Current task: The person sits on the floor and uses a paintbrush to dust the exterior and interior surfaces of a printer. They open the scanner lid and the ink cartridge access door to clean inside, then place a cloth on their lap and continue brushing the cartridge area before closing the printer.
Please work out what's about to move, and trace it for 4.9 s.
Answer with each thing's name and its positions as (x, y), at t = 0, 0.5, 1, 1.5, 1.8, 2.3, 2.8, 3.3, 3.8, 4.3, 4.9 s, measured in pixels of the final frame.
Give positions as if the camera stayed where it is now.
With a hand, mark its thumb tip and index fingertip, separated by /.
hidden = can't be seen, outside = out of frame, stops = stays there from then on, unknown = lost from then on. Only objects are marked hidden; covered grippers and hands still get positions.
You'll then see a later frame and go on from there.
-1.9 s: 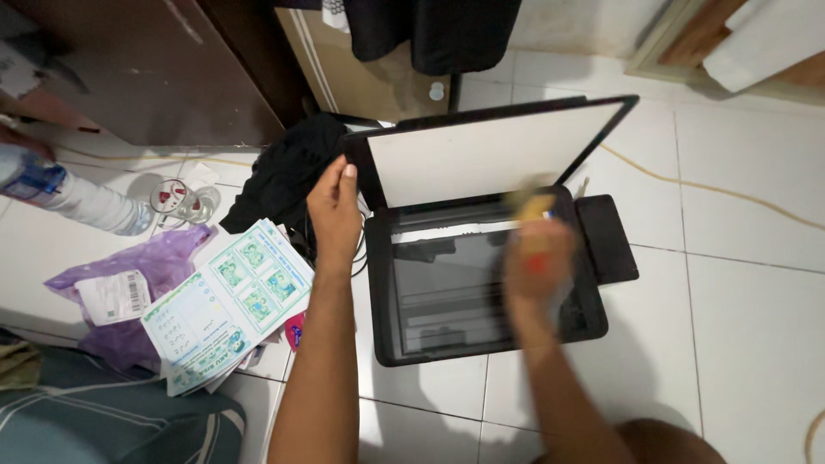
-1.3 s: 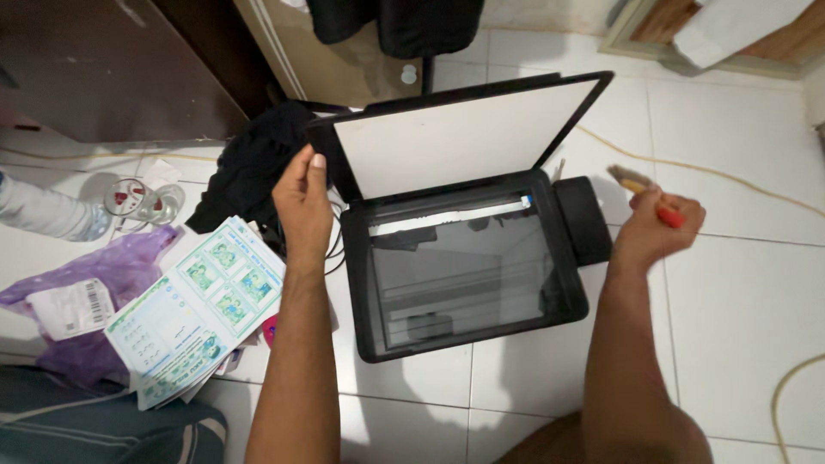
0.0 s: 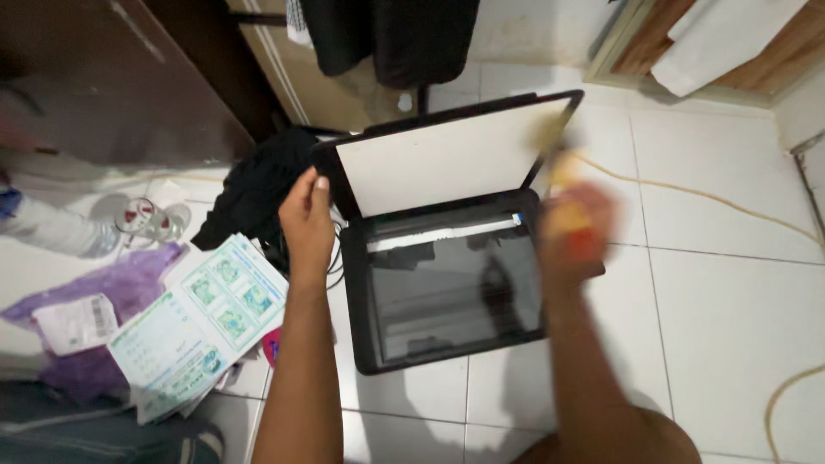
paintbrush with yellow and red handle: (563, 178) (361, 244) (604, 207) (501, 315) (545, 317) (666, 350) (411, 427) (417, 438) (587, 381) (439, 417) (487, 408)
black printer with scanner lid: (451, 271) (461, 270) (452, 269) (453, 279) (454, 280) (445, 287) (448, 299) (442, 294) stops
left hand: (322, 183)/(320, 168) (315, 172)/(336, 165) (328, 177)/(336, 171) (335, 188)/(339, 176) (332, 186)/(336, 171) (320, 210)/(312, 185) (335, 300)/(346, 286) (347, 386)/(362, 360) (356, 386)/(370, 357) (349, 393)/(363, 359) (378, 395)/(370, 395)
right hand: (543, 201)/(535, 206) (365, 265)/(360, 258) (604, 198)/(608, 202) (513, 317)/(520, 305) (548, 322)/(552, 320) (605, 360)/(606, 353) (465, 435)/(459, 436) outside/(421, 459) (568, 403)/(571, 393) (442, 442)/(440, 432) (487, 430)/(485, 420)

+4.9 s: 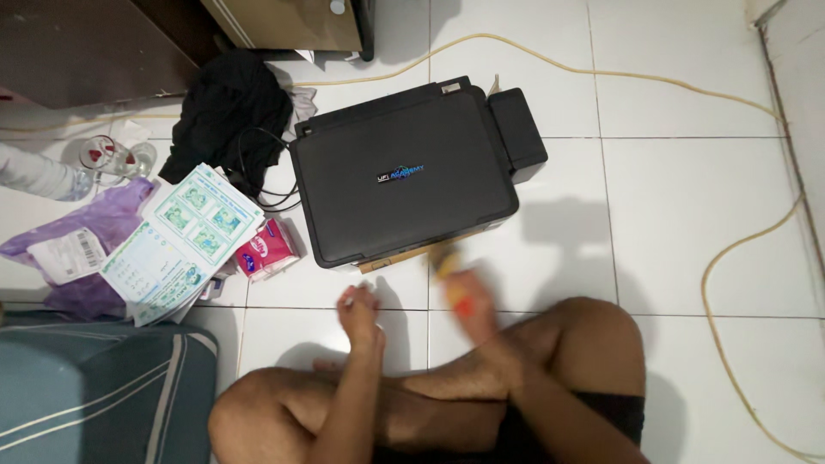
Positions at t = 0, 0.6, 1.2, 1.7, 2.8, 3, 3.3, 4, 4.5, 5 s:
paintbrush with yellow and red handle: (451, 273) (413, 294) (364, 258) (411, 163) (529, 41) (472, 70) (513, 115) (599, 101) (554, 188) (334, 252)
left hand: (360, 283)/(354, 284) (376, 278)/(377, 278) (339, 255)/(331, 249) (389, 243)/(390, 232) (389, 246)/(395, 235) (393, 247)/(400, 237) (393, 247)/(401, 239) (392, 250)/(400, 241) (387, 247)/(396, 240) (265, 264)/(269, 252)
right hand: (453, 291)/(451, 283) (451, 302)/(454, 297) (394, 266)/(393, 260) (420, 184)/(420, 174) (510, 32)/(511, 49) (492, 45)/(493, 47) (509, 105)/(520, 109) (586, 100)/(585, 98) (578, 184)/(580, 180) (363, 261)/(363, 255)

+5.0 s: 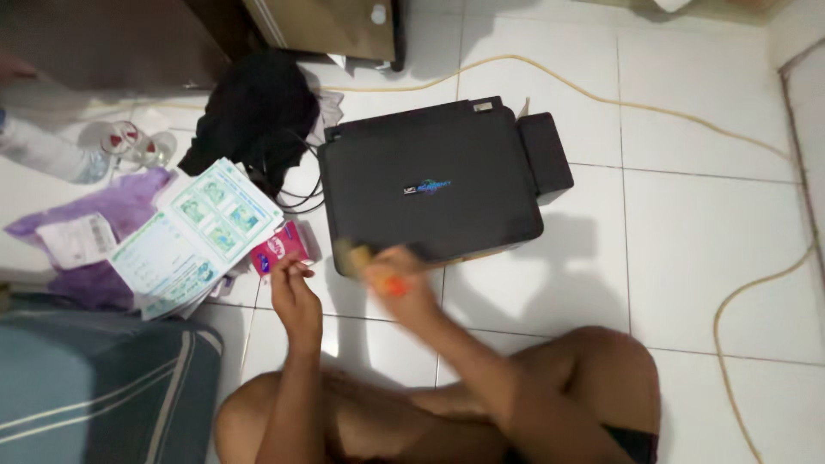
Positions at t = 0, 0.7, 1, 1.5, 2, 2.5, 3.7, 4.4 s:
paintbrush with yellow and red handle: (369, 264) (319, 247) (298, 153) (316, 148) (398, 89) (637, 194) (589, 186) (616, 227)
black ink tank unit with cover: (545, 153) (545, 153) (545, 153) (545, 153) (545, 153) (545, 153) (558, 157) (568, 167)
left hand: (298, 267)/(303, 256) (244, 268)/(246, 260) (247, 262)/(251, 257) (272, 256)/(274, 249) (281, 259)/(283, 254) (434, 182)/(434, 175) (544, 110)/(532, 124) (580, 121)/(561, 116)
right hand: (397, 276)/(398, 271) (319, 250)/(325, 241) (301, 165)/(303, 162) (302, 139)/(303, 127) (400, 79)/(407, 82) (643, 150)/(634, 157) (561, 193)/(581, 183) (589, 197)/(595, 200)

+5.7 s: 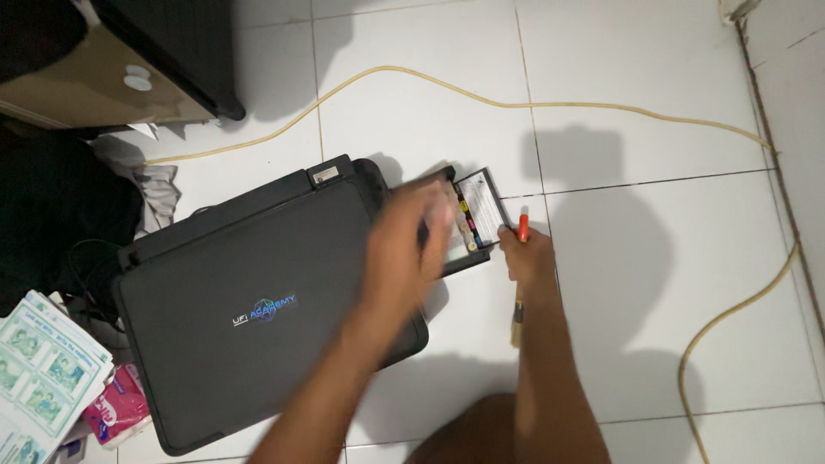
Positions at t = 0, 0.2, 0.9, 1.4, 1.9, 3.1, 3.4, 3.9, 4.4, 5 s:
paintbrush with yellow and red handle: (520, 291) (527, 297) (453, 242) (424, 169) (423, 177) (410, 178) (396, 180) (444, 237) (450, 296) (416, 341)
black printer with scanner lid: (267, 307) (267, 307) (267, 307) (252, 310) (249, 289) (212, 274) (222, 270) (220, 273) (206, 287) (201, 301)
black ink tank unit with cover: (462, 224) (433, 222) (433, 222) (433, 220) (436, 233) (397, 332) (397, 332) (407, 333) (392, 384) (342, 438)
left hand: (442, 231)/(437, 215) (474, 385)/(465, 375) (206, 437)/(206, 444) (180, 431)/(169, 427) (163, 405)/(143, 391) (348, 367)/(301, 331) (347, 365)/(323, 337) (327, 394)/(309, 367) (291, 422)/(278, 398) (294, 447)/(278, 438)
right hand: (503, 229)/(504, 244) (522, 230)/(518, 243) (440, 178)/(432, 191) (433, 183)/(416, 165) (426, 196)/(417, 171) (402, 200)/(398, 168) (389, 204)/(381, 177) (437, 263)/(439, 238) (431, 314)/(452, 301) (396, 353)/(413, 334)

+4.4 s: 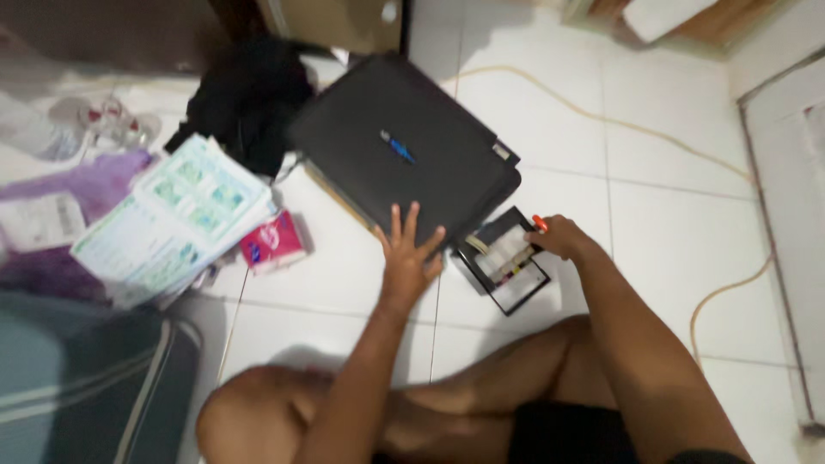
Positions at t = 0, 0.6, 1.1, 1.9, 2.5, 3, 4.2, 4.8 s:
paintbrush with yellow and red handle: (540, 226) (521, 239) (501, 237) (529, 224) (536, 220) (550, 220) (554, 232) (557, 265)
black ink tank unit with cover: (504, 259) (473, 276) stops
left hand: (439, 257)/(444, 230) (424, 285)/(413, 277) (460, 292)/(440, 286) (457, 291)/(428, 268) (455, 293)/(425, 269) (453, 292)/(423, 270) (457, 288)/(431, 266) (456, 289)/(432, 264)
right hand: (524, 234)/(537, 233) (506, 243)/(514, 240) (525, 238)/(524, 235) (527, 243)/(536, 239) (552, 232)/(557, 229) (563, 226)/(570, 224) (538, 268)/(537, 260) (546, 296)/(549, 289)

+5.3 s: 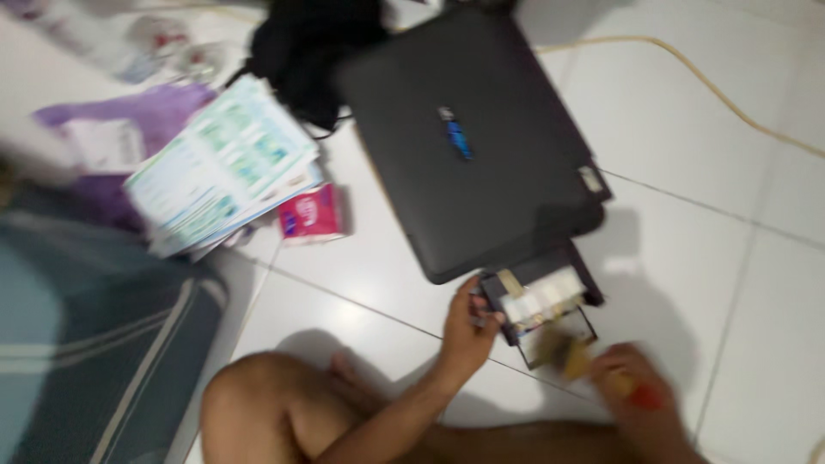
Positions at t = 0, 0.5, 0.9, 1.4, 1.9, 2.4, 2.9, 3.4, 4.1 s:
paintbrush with yellow and red handle: (583, 363) (645, 309) (569, 233) (601, 239) (492, 186) (475, 188) stops
black ink tank unit with cover: (540, 299) (551, 295) (547, 276) (538, 301) stops
yellow and orange patterned cloth: hidden outside outside outside outside (355, 434) outside outside outside
left hand: (497, 319)/(477, 283) (493, 320)/(471, 287) (473, 299)/(466, 295) (92, 231)/(69, 206) outside (114, 436)/(126, 436) outside outside outside
right hand: (604, 357)/(611, 353) (564, 283)/(571, 280) (564, 271)/(571, 267) (543, 282)/(556, 269) (488, 232)/(473, 215) (458, 304)/(460, 250) outside outside outside

